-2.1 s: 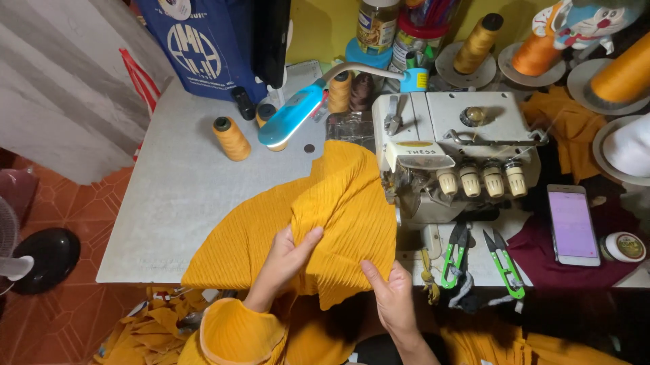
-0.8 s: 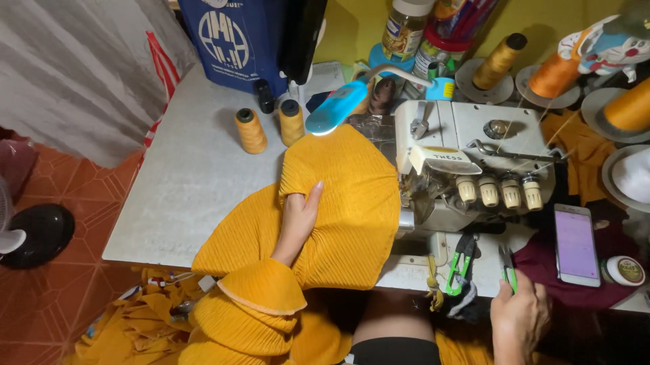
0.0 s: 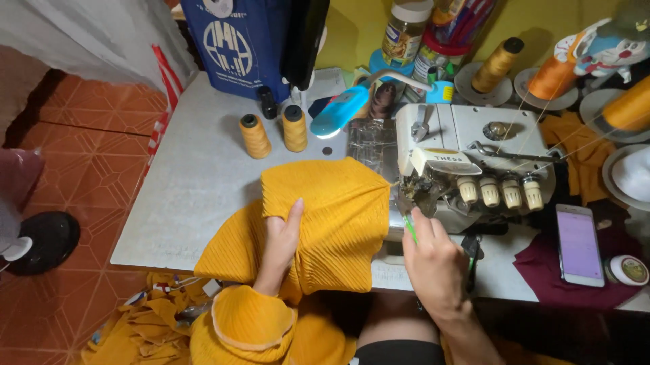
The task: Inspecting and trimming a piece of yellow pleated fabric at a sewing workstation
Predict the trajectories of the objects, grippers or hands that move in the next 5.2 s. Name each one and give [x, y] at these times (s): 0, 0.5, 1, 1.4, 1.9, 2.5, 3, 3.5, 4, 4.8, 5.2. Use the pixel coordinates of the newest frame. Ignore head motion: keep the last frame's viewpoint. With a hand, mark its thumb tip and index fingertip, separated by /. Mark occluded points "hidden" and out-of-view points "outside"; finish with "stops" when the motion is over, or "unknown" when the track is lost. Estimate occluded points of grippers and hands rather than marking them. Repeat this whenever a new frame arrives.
yellow pleated fabric piece: [310, 223] [129, 275] outside hidden hidden hidden hidden hidden hidden hidden hidden
yellow pleated fabric piece: [322, 335] [322, 335] [322, 335] [322, 335] [276, 347] [287, 343] [280, 346] [356, 245] [369, 205] [357, 194] [363, 205]
green thread snips: [410, 225] [469, 270] [498, 265] [507, 269] stops
left hand: [300, 201]/[293, 187] [229, 228]/[218, 219] outside [252, 289]/[251, 282] [263, 330]/[262, 328] [256, 300]/[252, 305] [254, 339]/[252, 337] [299, 154]/[315, 149] [413, 222]/[412, 204] [408, 205]/[402, 176] [417, 310]/[415, 288]
right hand: [409, 228]/[413, 210] [456, 271]/[461, 250] [487, 273]/[500, 262] [386, 305]/[385, 300] [275, 339]/[278, 318] [292, 299]/[298, 290] [307, 352]/[310, 344] [398, 291]/[409, 295] [418, 256]/[434, 276] [401, 261]/[406, 262] [407, 291]/[404, 286]

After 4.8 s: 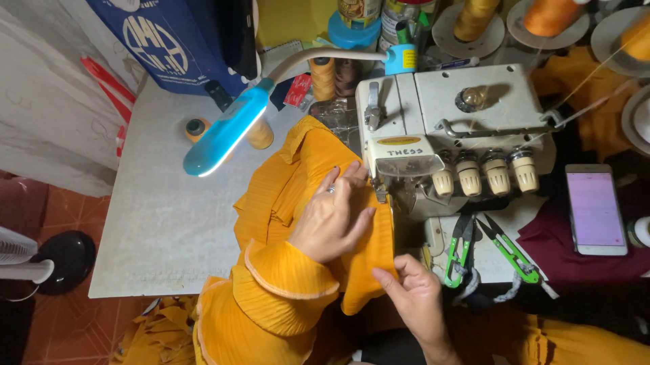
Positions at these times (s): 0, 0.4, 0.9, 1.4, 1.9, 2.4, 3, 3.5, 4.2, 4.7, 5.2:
yellow pleated fabric piece: [315, 203] [326, 215] [327, 233] [322, 229] [295, 215] [277, 203] [287, 190] [228, 258] [323, 264] [343, 274] [333, 287]
left hand: [371, 211]/[361, 176] [384, 344]/[382, 315] [365, 334]/[371, 331] [387, 364]/[375, 339] [370, 243]/[362, 218] [367, 235]/[357, 215] [269, 197]/[241, 185] [244, 298]/[229, 313] [347, 362]/[358, 291] [317, 298]/[306, 302] [316, 286]/[312, 275]
right hand: [376, 272]/[381, 272] [386, 303]/[383, 298] [390, 327]/[400, 282] [383, 333]/[388, 298] [375, 305]/[378, 285] [373, 247]/[372, 231] [387, 268]/[385, 253] [372, 265]/[330, 260] [345, 326]/[346, 329] [345, 301]/[343, 297] [339, 295]/[339, 258]

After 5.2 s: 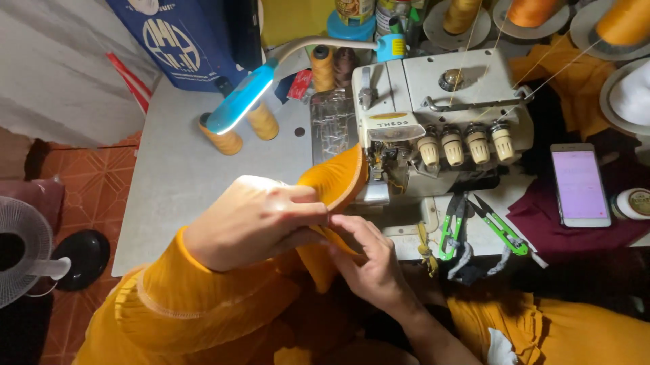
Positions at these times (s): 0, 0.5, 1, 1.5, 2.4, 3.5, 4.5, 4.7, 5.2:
yellow pleated fabric piece: [327, 208] [304, 206] [314, 183] [312, 182] [314, 168] [321, 181] [313, 171] [308, 167] [293, 162]
left hand: [316, 230]/[312, 221] [258, 142]/[242, 134] [352, 194]/[345, 186] [342, 190]/[342, 198] [348, 205]/[353, 178] [357, 291]/[364, 286] [353, 213]/[348, 188] [357, 220]/[359, 214] [359, 194]/[347, 174]
right hand: [337, 248]/[337, 218] [353, 254]/[350, 242] [373, 230]/[386, 210] [372, 243]/[384, 254] [375, 243]/[386, 215] [394, 273]/[378, 263] [373, 286]/[369, 258] [371, 265]/[370, 241] [372, 213]/[367, 194]

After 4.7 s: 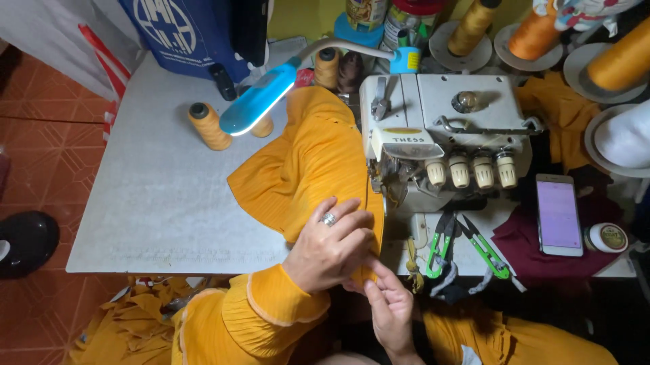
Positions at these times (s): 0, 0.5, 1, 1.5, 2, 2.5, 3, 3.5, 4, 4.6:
yellow pleated fabric piece: [313, 174] [297, 167] [291, 166] [294, 205] [267, 254] [274, 264] [315, 234] [303, 229] [312, 214] [330, 218]
green thread snips: [484, 248] [484, 248] [484, 248] [477, 245] [306, 294] [241, 291] [481, 246] [494, 256] stops
left hand: [365, 237]/[367, 230] [366, 208]/[353, 185] [358, 173]/[339, 136] [288, 183]/[284, 164] [199, 269]/[192, 265] [198, 284]/[194, 257] [320, 270]/[312, 271] [200, 191]/[208, 195] [368, 215]/[374, 180] [349, 225]/[330, 185]
right hand: [366, 282]/[366, 256] [374, 228]/[370, 209] [450, 244]/[446, 228] [474, 260]/[487, 241] [314, 299]/[314, 271] [255, 299]/[252, 277] [474, 247]/[488, 239] [353, 249]/[348, 232] [361, 254]/[356, 237] [354, 262]/[350, 253]

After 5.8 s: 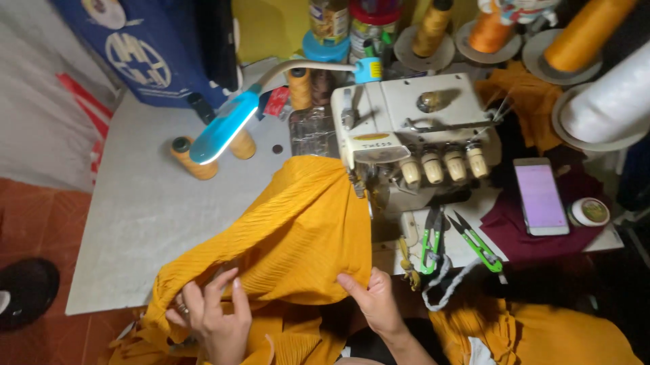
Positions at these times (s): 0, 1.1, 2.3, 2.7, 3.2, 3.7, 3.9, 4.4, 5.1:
yellow pleated fabric piece: [295, 238] [303, 231] [308, 221] [307, 220] [306, 225] [303, 221] [305, 220] [302, 228] [283, 238]
left hand: [233, 279]/[228, 272] [270, 271]/[260, 272] [275, 253]/[285, 236] [284, 269]/[269, 262] [269, 245]/[287, 232] [274, 251]/[278, 226] [288, 257]/[291, 251] [268, 247]/[273, 234] [239, 256]/[227, 293]
right hand: [338, 279]/[335, 268] [345, 259]/[345, 244] [336, 279]/[332, 272] [340, 273]/[336, 267] [339, 269]/[345, 276] [343, 261]/[343, 241] [349, 256]/[349, 240] [345, 260]/[343, 251] [341, 268]/[338, 256]

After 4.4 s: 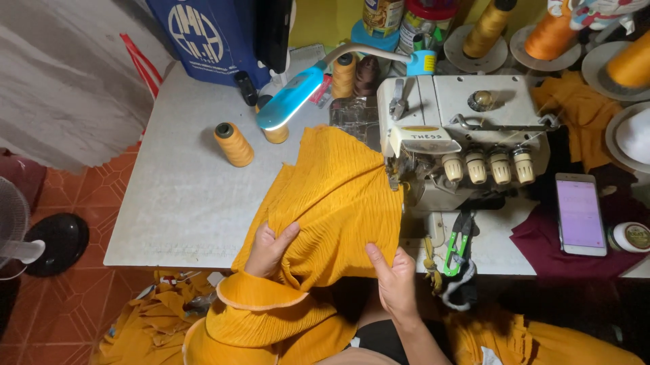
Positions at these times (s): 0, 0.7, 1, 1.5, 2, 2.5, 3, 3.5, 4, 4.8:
yellow pleated fabric piece: [330, 211] [311, 219] [315, 217] [314, 221] [311, 216] [317, 213] [321, 209] stops
left hand: [296, 224]/[301, 214] [266, 230]/[252, 263] [294, 244]/[274, 251] [276, 236]/[255, 227] [311, 256]/[291, 237] [281, 243]/[280, 228] [311, 261]/[314, 249] [306, 252]/[313, 231] [303, 242]/[314, 236] [306, 228]/[290, 238]
right hand: [369, 247]/[368, 238] [364, 254]/[362, 243] [366, 253]/[365, 238] [365, 255]/[363, 242] [364, 254]/[362, 240] [364, 254]/[363, 241] [361, 256]/[359, 246] [360, 257]/[358, 248] stops

